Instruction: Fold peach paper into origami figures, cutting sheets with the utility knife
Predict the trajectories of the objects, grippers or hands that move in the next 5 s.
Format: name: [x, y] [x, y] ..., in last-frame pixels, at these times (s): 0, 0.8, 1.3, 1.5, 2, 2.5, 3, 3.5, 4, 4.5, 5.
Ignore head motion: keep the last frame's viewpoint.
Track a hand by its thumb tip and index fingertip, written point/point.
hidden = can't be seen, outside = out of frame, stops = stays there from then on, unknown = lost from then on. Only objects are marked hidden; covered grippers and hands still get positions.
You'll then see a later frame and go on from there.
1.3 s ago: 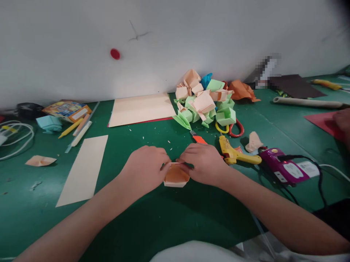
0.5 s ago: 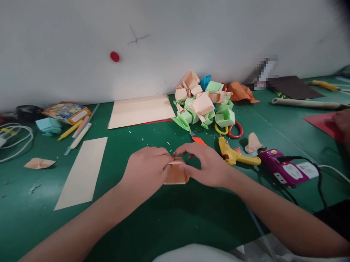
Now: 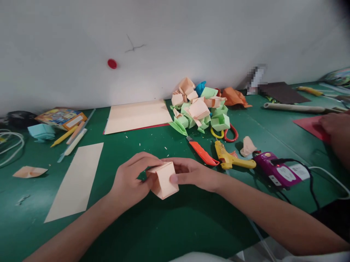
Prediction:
peach origami box: [165, 180] [161, 187] [161, 185] [160, 187] [158, 180] [158, 180] [157, 181] [158, 181] [158, 183] [158, 189] [158, 193]
left hand: [153, 167]/[163, 165] [159, 173]/[168, 169] [159, 172]/[166, 165] [160, 174]/[162, 164] [157, 172]/[156, 171] [154, 171]/[157, 171] [156, 168]/[160, 166] [161, 172]/[160, 166] [158, 170]/[161, 163] [159, 174]/[167, 169] [163, 187]/[170, 172]
right hand: [170, 180]/[157, 166] [164, 194]/[158, 172] [165, 191]/[158, 174] [165, 194]/[155, 173] [163, 188]/[155, 170] [164, 188]/[158, 165] [162, 189]/[158, 160] [162, 187]/[158, 162] [163, 192]/[157, 165] [164, 197]/[158, 177] [166, 201]/[161, 182]

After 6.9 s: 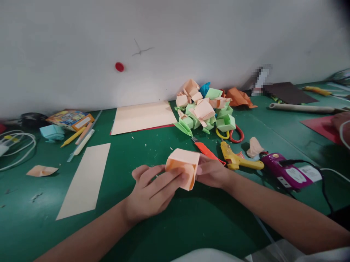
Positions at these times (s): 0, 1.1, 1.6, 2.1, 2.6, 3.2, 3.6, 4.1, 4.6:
peach origami box: [183, 168] [174, 165] [175, 165] [175, 171] [176, 166] [181, 163] [180, 165] [177, 174] [182, 178]
left hand: [171, 181]/[180, 177] [176, 181]/[181, 177] [175, 181]/[179, 181] [176, 186]/[178, 187] [170, 174]/[177, 174] [165, 175]/[175, 171] [168, 177]/[173, 172] [163, 178]/[167, 178] [171, 178]/[175, 166]
right hand: [195, 173]/[180, 161] [181, 168]/[174, 158] [184, 169]/[175, 157] [185, 177]/[175, 161] [187, 170]/[174, 154] [193, 165]/[178, 156] [191, 169]/[174, 157] [184, 169]/[177, 150] [187, 166]/[181, 167]

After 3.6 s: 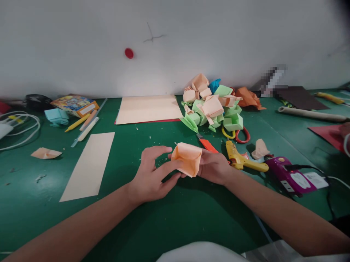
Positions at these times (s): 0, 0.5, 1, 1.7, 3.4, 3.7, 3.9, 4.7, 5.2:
peach origami box: [186, 159] [182, 168] [187, 172] [188, 177] [188, 178] [188, 175] stops
left hand: [173, 169]/[179, 165] [167, 170]/[172, 170] [176, 171]/[182, 159] [178, 163]/[179, 169] unknown
right hand: [198, 163]/[180, 150] [190, 163]/[183, 144] [192, 161]/[185, 161] [197, 165]/[196, 169] [198, 166]/[199, 172] [199, 163]/[198, 167] [195, 160]/[191, 155] [194, 180]/[191, 181] [194, 183]/[190, 181]

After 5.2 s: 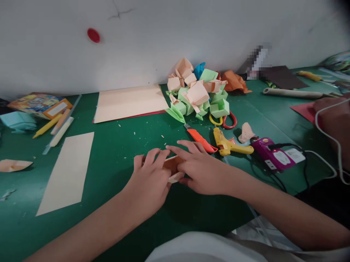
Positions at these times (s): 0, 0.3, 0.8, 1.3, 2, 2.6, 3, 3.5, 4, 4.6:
peach origami box: [174, 169] [174, 170] [173, 170] [175, 170] [173, 168] [171, 164] [174, 165] [174, 163] [76, 124] [69, 121]
left hand: [165, 178]/[171, 179] [166, 178]/[174, 177] [166, 180]/[169, 184] [164, 179]/[169, 177] [171, 179]/[167, 183] [168, 174]/[172, 170] [167, 174]/[167, 166] [170, 172]/[165, 150] [91, 133]/[53, 114] [77, 130]/[53, 116]
right hand: [182, 177]/[178, 174] [183, 177]/[179, 175] [186, 178]/[182, 175] [187, 173]/[184, 178] [181, 175]/[179, 178] [182, 171]/[177, 169] [182, 173]/[176, 168] [196, 167]/[184, 152] [145, 194]/[138, 178] [86, 195]/[88, 178]

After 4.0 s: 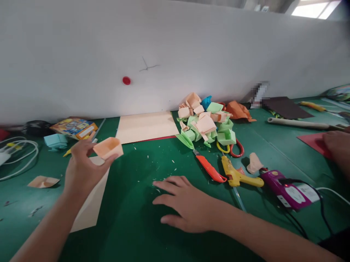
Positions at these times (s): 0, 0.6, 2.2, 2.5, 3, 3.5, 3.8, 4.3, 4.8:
peach origami box: [108, 149] [104, 147] [100, 157] stops
large peach paper sheet: [147, 127] [147, 127] [148, 124] [143, 125] [138, 150] [162, 203] [163, 203] [166, 200] [169, 217]
left hand: [116, 155]/[93, 140] [106, 152]/[92, 141] [154, 135]/[153, 131] [150, 135]/[148, 131] [146, 169]/[150, 171] [169, 252]/[175, 253] [166, 248]/[171, 250] [100, 236]/[118, 224] [130, 207]/[133, 207]
right hand: [162, 222]/[155, 204] [109, 217]/[111, 199] [242, 187]/[234, 176] [243, 187]/[237, 175] [246, 191]/[246, 174] [217, 208]/[217, 188] [218, 211]/[205, 198] [216, 219]/[211, 223] outside/[204, 243]

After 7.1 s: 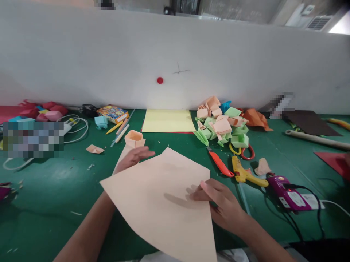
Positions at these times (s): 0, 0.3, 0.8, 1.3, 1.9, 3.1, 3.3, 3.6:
large peach paper sheet: [168, 204] [173, 178] [183, 196] [184, 190] [181, 171] [180, 176] stops
left hand: [141, 160]/[148, 150] [154, 172]/[154, 174] [160, 190]/[159, 189] [152, 194]/[172, 193] [156, 169]/[153, 161] [171, 195]/[181, 186] [173, 198]/[180, 185] [174, 193]/[183, 182]
right hand: [206, 197]/[201, 183] [212, 187]/[201, 187] [210, 186]/[205, 186] [216, 192]/[203, 193] [206, 172]/[214, 183] [184, 181]/[181, 165] [180, 180]/[176, 166] [180, 180]/[177, 165]

